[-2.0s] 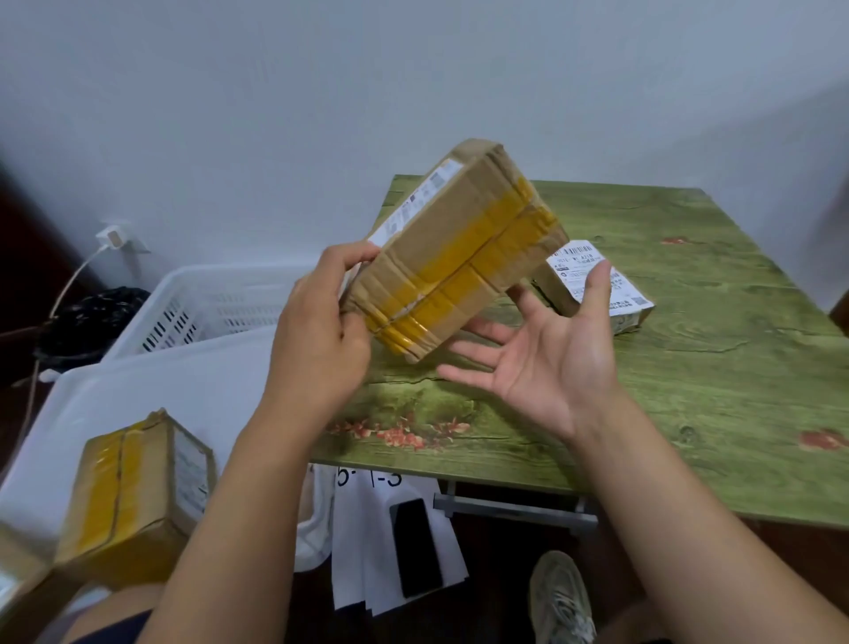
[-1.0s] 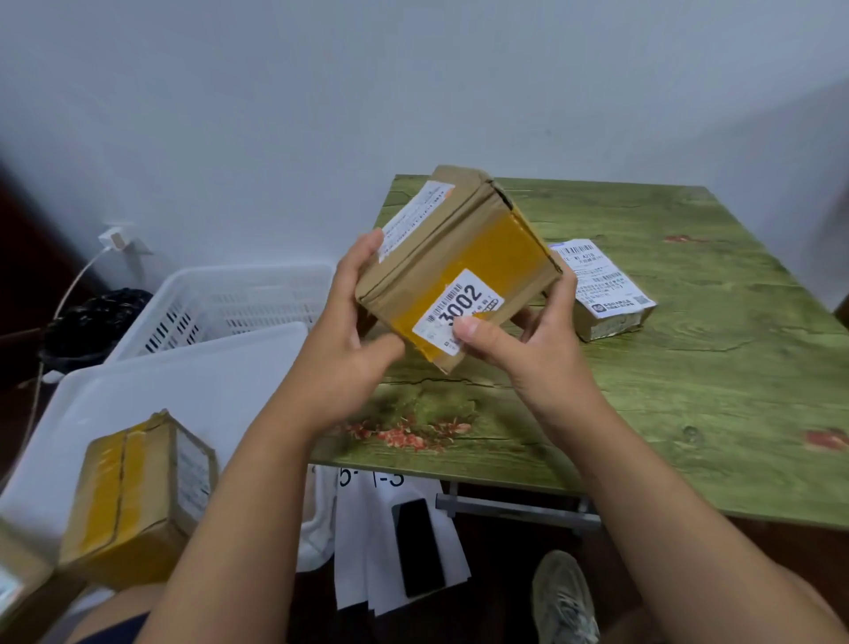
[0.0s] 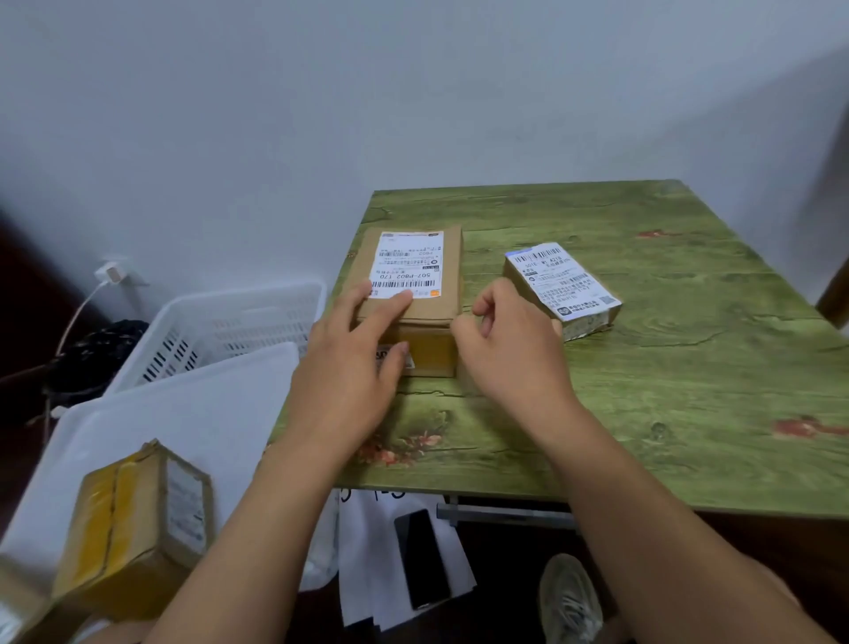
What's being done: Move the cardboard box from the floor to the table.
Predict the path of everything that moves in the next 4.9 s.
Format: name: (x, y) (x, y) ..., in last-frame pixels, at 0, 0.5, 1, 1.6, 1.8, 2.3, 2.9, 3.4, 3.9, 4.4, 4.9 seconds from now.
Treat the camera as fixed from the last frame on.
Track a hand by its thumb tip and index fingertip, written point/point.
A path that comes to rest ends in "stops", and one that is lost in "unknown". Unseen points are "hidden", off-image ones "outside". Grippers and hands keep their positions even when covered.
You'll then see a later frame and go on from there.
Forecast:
yellow-taped cardboard box labelled 3002: (409, 295) (427, 249) (434, 222) (418, 196) (415, 189) (409, 182) stops
small cardboard box with white label: (562, 289) (562, 289) (548, 274) (541, 252) (532, 250) (528, 250) (530, 248) (509, 243) (488, 201) (491, 186) (496, 186)
left hand: (404, 343)/(406, 287) (418, 262)/(428, 235) (424, 226)/(432, 204) (417, 196)/(414, 177) (412, 189)/(408, 172) (396, 186)/(375, 167) (529, 240)/(536, 220) (513, 267)/(520, 248) (486, 223)/(491, 202) (491, 216)/(487, 180) (504, 214)/(504, 176)
right hand: (463, 314)/(474, 315) (544, 267)/(545, 268) (540, 306)/(545, 274) (523, 275)/(551, 247) (517, 273)/(545, 243) (514, 276)/(545, 249) (541, 261)/(556, 235) (562, 245)/(569, 232) (558, 228)/(553, 224) (549, 235)/(551, 228) (539, 239)/(545, 230)

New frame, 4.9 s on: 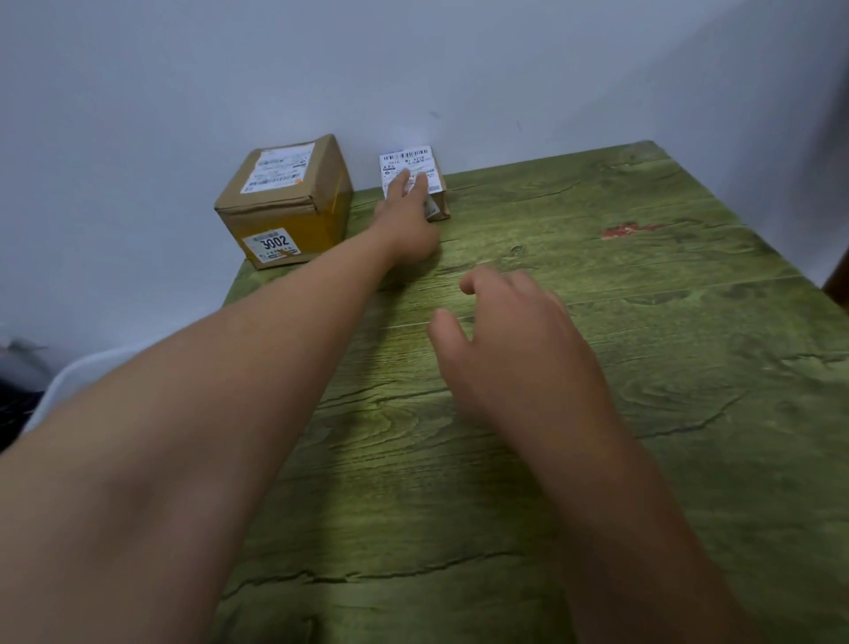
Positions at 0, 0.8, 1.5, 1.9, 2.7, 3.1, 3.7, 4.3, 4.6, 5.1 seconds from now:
long cardboard box labelled 3006: hidden outside outside outside outside outside outside outside (129, 463) (181, 490)
left hand: (423, 227)/(418, 172) (223, 427)/(228, 384) outside outside outside outside outside outside/(18, 467) (70, 501)/(63, 442) (83, 467)/(143, 465)
right hand: (439, 298)/(455, 272) (229, 457)/(271, 394) outside/(37, 613) outside outside outside outside outside/(81, 411) (124, 511)/(177, 393) (202, 492)/(246, 410)

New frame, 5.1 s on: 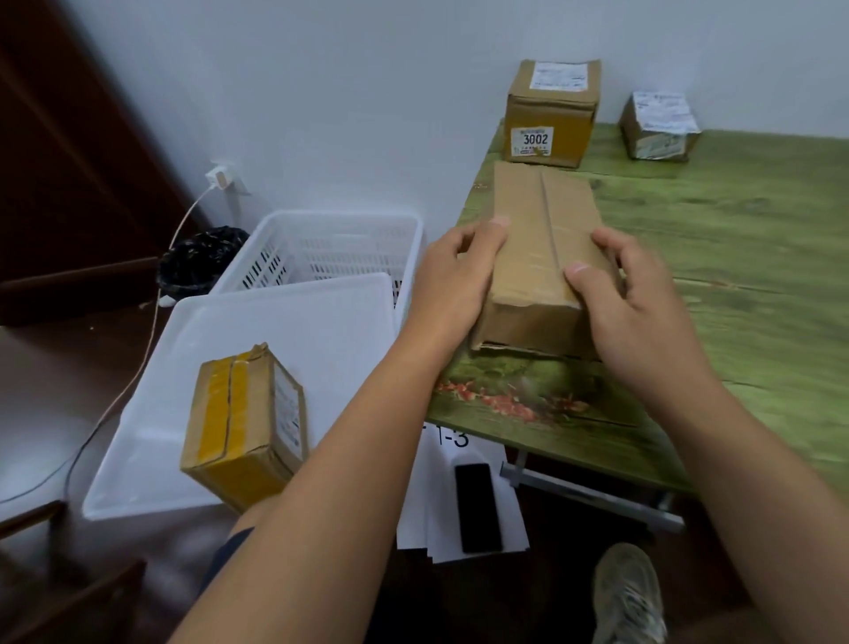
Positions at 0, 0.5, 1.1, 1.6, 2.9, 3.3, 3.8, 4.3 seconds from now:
long cardboard box labelled 3006: (541, 259) (564, 216) (565, 257) (571, 282) (555, 264) (534, 275) (526, 269) (524, 234)
left hand: (501, 217)/(510, 238) (535, 202)/(525, 205) (545, 248)/(508, 216) (526, 268)/(535, 229) (478, 236)/(459, 207) (443, 216)/(400, 214) (472, 241)/(425, 216) (481, 235)/(453, 210)
right hand: (570, 259)/(589, 224) (606, 223)/(598, 217) (632, 247)/(649, 184) (597, 260)/(616, 227) (611, 239)/(658, 198) (607, 254)/(641, 267) (554, 269)/(581, 280) (564, 248)/(572, 200)

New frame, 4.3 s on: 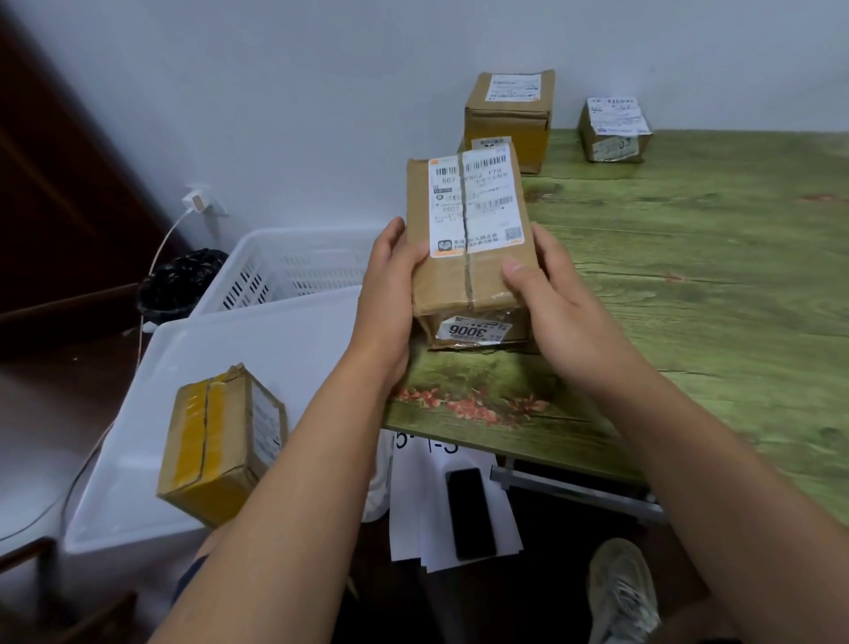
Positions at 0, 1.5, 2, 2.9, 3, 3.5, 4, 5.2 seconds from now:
long cardboard box labelled 3006: (471, 243) (655, 198) (712, 228) (738, 208) (742, 204) (745, 160) (730, 133) (707, 134)
left hand: (435, 245)/(412, 222) (568, 321)/(547, 278) (644, 288)/(626, 251) (656, 228)/(643, 203) (658, 226)/(644, 201) (668, 216)/(640, 213) (669, 215)/(637, 192) (666, 223)/(637, 237)
right hand: (511, 254)/(518, 208) (727, 217)/(764, 205) (837, 213)/outside (710, 254)/(762, 199) (705, 253)/(764, 190) (721, 210)/(777, 144) (694, 173)/(749, 113) (708, 258)/(719, 255)

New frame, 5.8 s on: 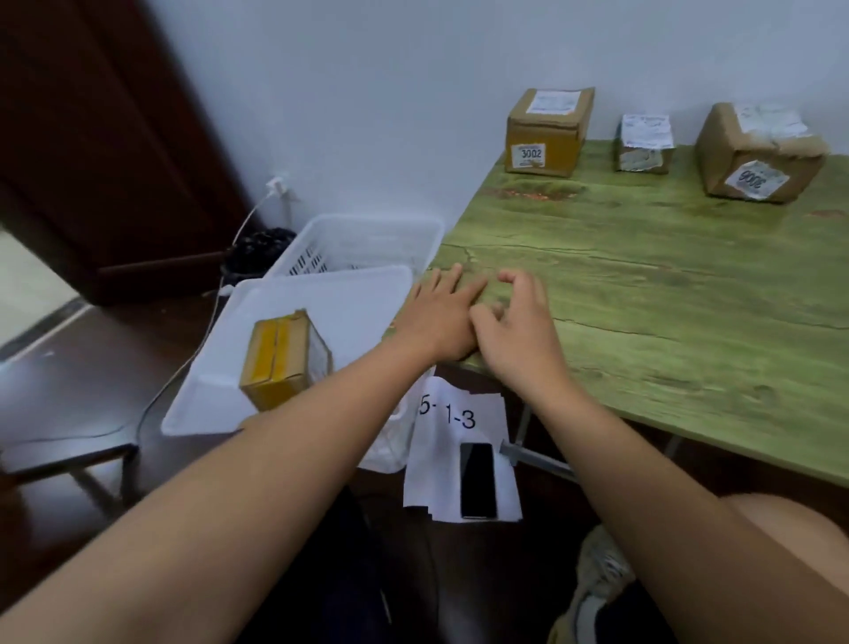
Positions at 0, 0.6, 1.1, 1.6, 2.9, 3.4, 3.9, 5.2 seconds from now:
cardboard box with yellow tape along its seam: (285, 360) (285, 360) (307, 377) (299, 349) (189, 356) (193, 364) (210, 318) (210, 318)
white plastic basket lid: (302, 343) (302, 343) (302, 343) (315, 349) (322, 350) (321, 348) (318, 348) (338, 338)
left hand: (483, 316)/(483, 270) (348, 314)/(346, 303) (312, 340)/(280, 313) (275, 322)/(238, 317) (169, 347)/(179, 360) (196, 368)/(206, 364) (249, 436)/(245, 452) (282, 392)/(278, 394)
right hand: (480, 305)/(493, 274) (345, 336)/(356, 295) (315, 400)/(326, 391) (347, 395)/(356, 377) (356, 402)/(365, 386) (362, 397)/(373, 381) (378, 416)/(394, 380) (367, 424)/(385, 403)

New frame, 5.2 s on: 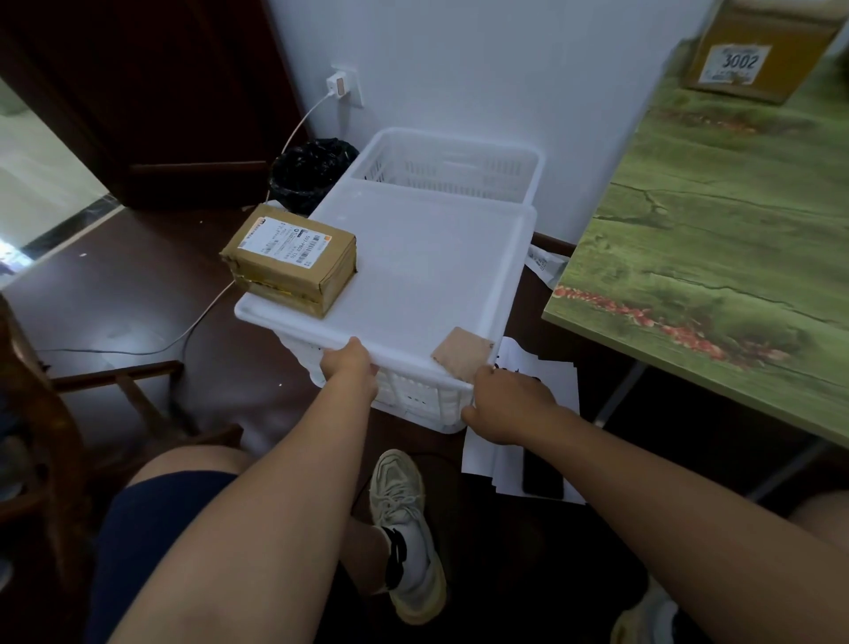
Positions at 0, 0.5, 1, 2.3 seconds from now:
left hand: (357, 343)/(349, 342) (350, 335)/(345, 343) stops
right hand: (467, 400)/(485, 375) (462, 395)/(482, 374) (489, 384)/(487, 352) (489, 365)/(487, 339)

